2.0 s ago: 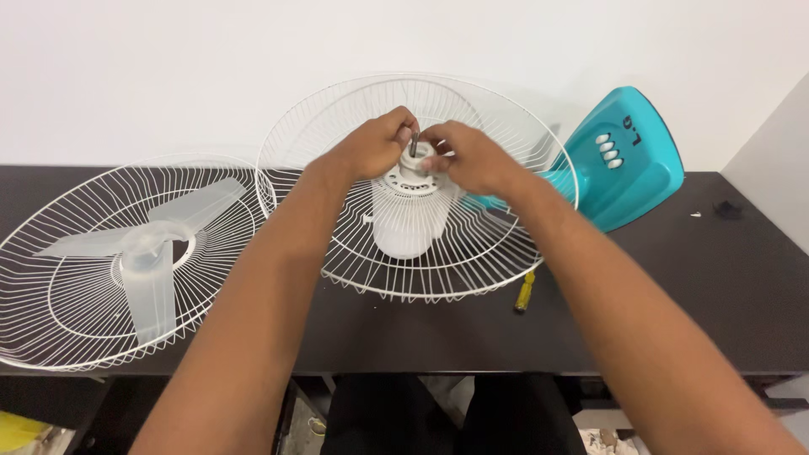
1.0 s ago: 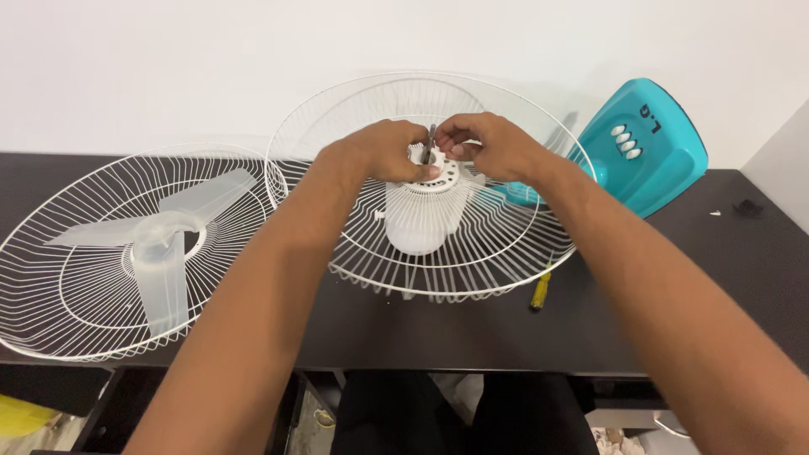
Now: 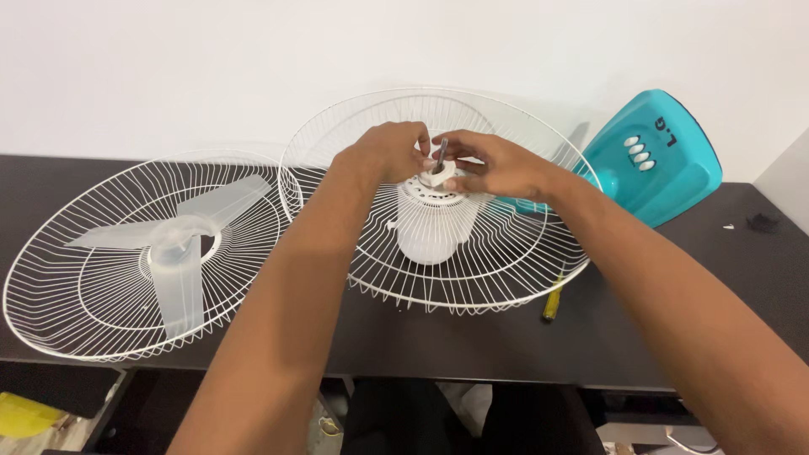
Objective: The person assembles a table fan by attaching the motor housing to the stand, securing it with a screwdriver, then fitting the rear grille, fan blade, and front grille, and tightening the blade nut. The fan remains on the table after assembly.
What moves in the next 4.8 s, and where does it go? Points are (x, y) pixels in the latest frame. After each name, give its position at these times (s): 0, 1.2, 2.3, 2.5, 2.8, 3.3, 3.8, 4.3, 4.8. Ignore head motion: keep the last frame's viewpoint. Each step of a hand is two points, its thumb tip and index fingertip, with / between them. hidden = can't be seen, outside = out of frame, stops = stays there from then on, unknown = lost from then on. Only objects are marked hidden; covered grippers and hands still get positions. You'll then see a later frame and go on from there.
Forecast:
left hand: (427, 167)/(418, 153) (429, 186)/(427, 163) (441, 193)/(425, 165) (447, 179)/(426, 161) (429, 192)/(430, 163) (442, 195)/(430, 154) (440, 199)/(431, 153) (436, 202)/(430, 153) (434, 204)/(430, 151)
right hand: (446, 188)/(433, 146) (454, 184)/(442, 161) (457, 181)/(443, 162) (457, 183)/(444, 165) (457, 185)/(451, 172) (473, 143)/(454, 157) (495, 119)/(472, 162) (485, 116)/(466, 159) (497, 134)/(480, 149)

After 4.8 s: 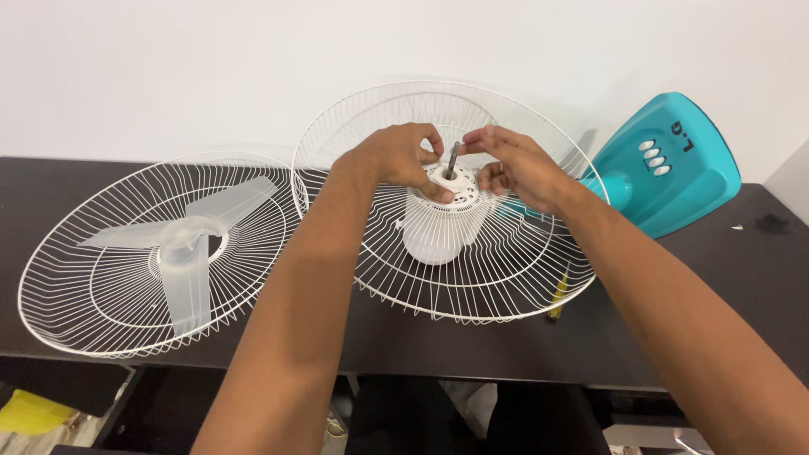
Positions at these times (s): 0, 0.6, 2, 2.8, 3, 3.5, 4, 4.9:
left hand: (438, 208)/(434, 156) (442, 206)/(436, 157) (429, 189)/(434, 156) (448, 201)/(435, 160) (447, 200)/(434, 164) (446, 198)/(441, 154) (447, 185)/(435, 145) (453, 194)/(438, 151)
right hand: (500, 139)/(484, 154) (491, 126)/(476, 158) (465, 167)/(456, 154) (467, 150)/(453, 152) (472, 146)/(452, 152) (471, 152)/(458, 148) (473, 151)/(459, 161) (473, 151)/(464, 161)

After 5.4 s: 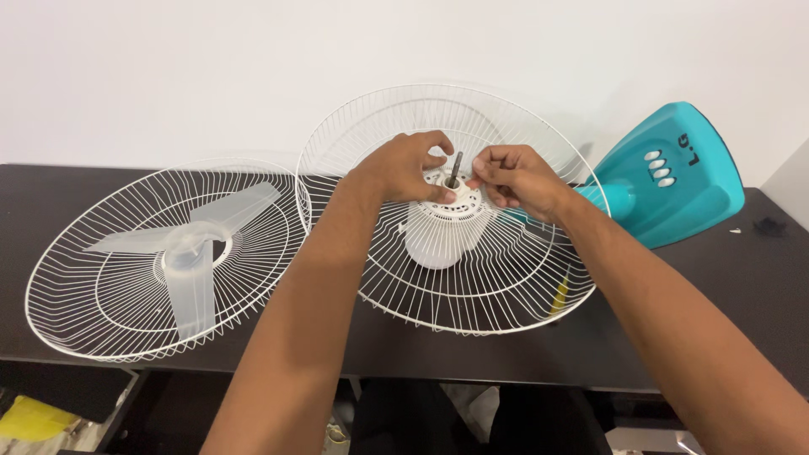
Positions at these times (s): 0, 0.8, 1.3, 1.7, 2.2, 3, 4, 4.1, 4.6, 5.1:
left hand: (447, 207)/(446, 155) (449, 212)/(442, 143) (443, 202)/(438, 145) (439, 192)/(437, 146) (425, 155)/(431, 152) (454, 209)/(441, 158) (441, 197)/(446, 154) (439, 196)/(447, 157) (434, 193)/(440, 167) (443, 112)/(453, 71)
right hand: (474, 158)/(472, 178) (470, 151)/(448, 164) (469, 140)/(446, 168) (472, 136)/(455, 161) (479, 142)/(471, 165) (478, 148)/(469, 167) (465, 165)/(470, 181) (464, 182)/(462, 180) (528, 284)/(518, 268) (573, 390)/(558, 370)

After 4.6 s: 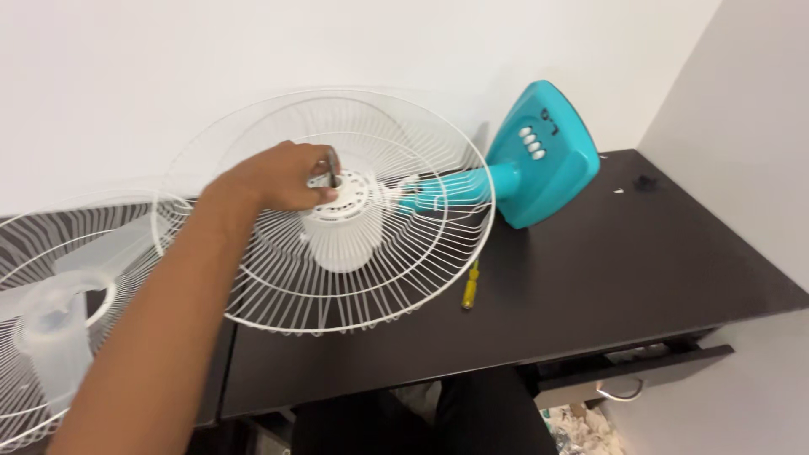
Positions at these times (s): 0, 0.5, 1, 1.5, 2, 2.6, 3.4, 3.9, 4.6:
translucent three-blade fan propeller: (54, 307) (54, 307) (54, 307) (45, 310) outside (23, 103) (360, 116) (340, 125) (330, 143)
left hand: (331, 200)/(335, 174) (314, 119)/(319, 75) (67, 227)/(55, 198) (62, 300)/outside outside (116, 113)/(17, 67) (290, 143)/(272, 125) (279, 134)/(283, 117) (309, 131)/(317, 102)
right hand: (396, 285)/(389, 270) (433, 387)/(426, 368) outside outside (45, 394)/(73, 361) (169, 167)/(218, 105) (408, 131)/(412, 109) (402, 137)/(387, 139) (382, 156)/(379, 138)

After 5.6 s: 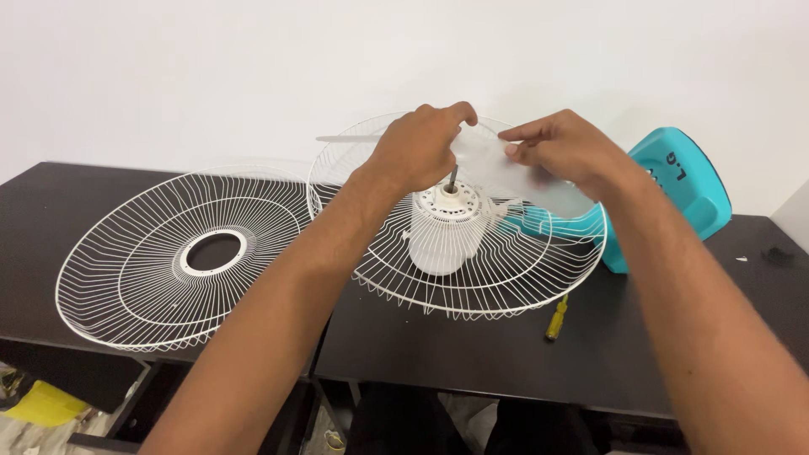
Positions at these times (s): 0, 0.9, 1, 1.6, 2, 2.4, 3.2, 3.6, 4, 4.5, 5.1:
translucent three-blade fan propeller: (465, 149) (462, 166) (460, 169) (460, 172) (461, 168) (455, 170) (456, 175) (450, 171) (457, 169) (455, 173) (450, 171)
left hand: (444, 146)/(468, 122) (446, 170)/(464, 135) (447, 165)/(464, 135) (465, 154)/(466, 158) (463, 160)/(470, 153) (461, 155)/(467, 149) (454, 162)/(451, 162) (452, 158)/(452, 154) (456, 158)/(453, 154) (452, 157)/(453, 156) (454, 174)/(447, 156)
right hand: (508, 156)/(499, 139) (509, 184)/(495, 159) (510, 184)/(496, 159) (490, 194)/(484, 185) (513, 216)/(500, 182) (499, 232)/(494, 199) (397, 269)/(440, 218) (436, 243)/(445, 201) (502, 234)/(504, 198) (514, 247)/(504, 202) (510, 246)/(497, 200)

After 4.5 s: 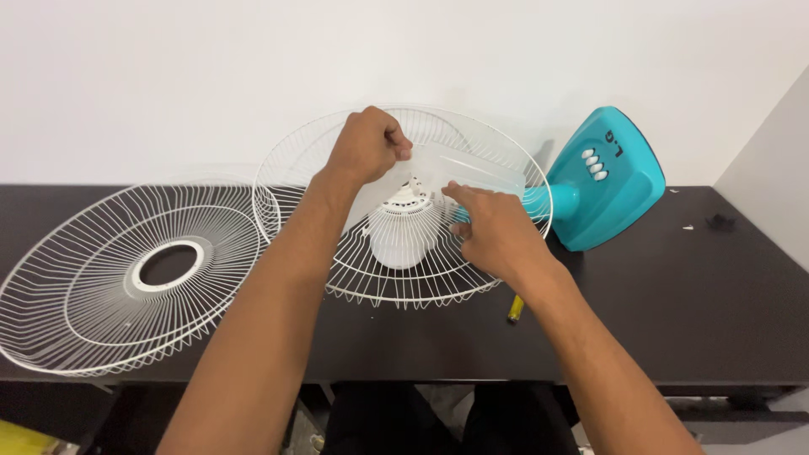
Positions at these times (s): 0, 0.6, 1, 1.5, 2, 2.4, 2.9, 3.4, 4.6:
left hand: (398, 150)/(400, 149) (401, 166)/(394, 149) (399, 167)/(390, 149) (399, 170)/(390, 151) (410, 167)/(407, 154) (411, 171)/(419, 158) (597, 141)/(634, 110) (702, 245)/(702, 226) (692, 236)/(695, 218)
right hand: (461, 231)/(448, 189) (457, 231)/(442, 188) (465, 228)/(443, 183) (440, 230)/(442, 182) (465, 206)/(456, 186) (474, 199)/(469, 178) (669, 170)/(659, 158) (684, 257)/(688, 248) (709, 217)/(728, 215)

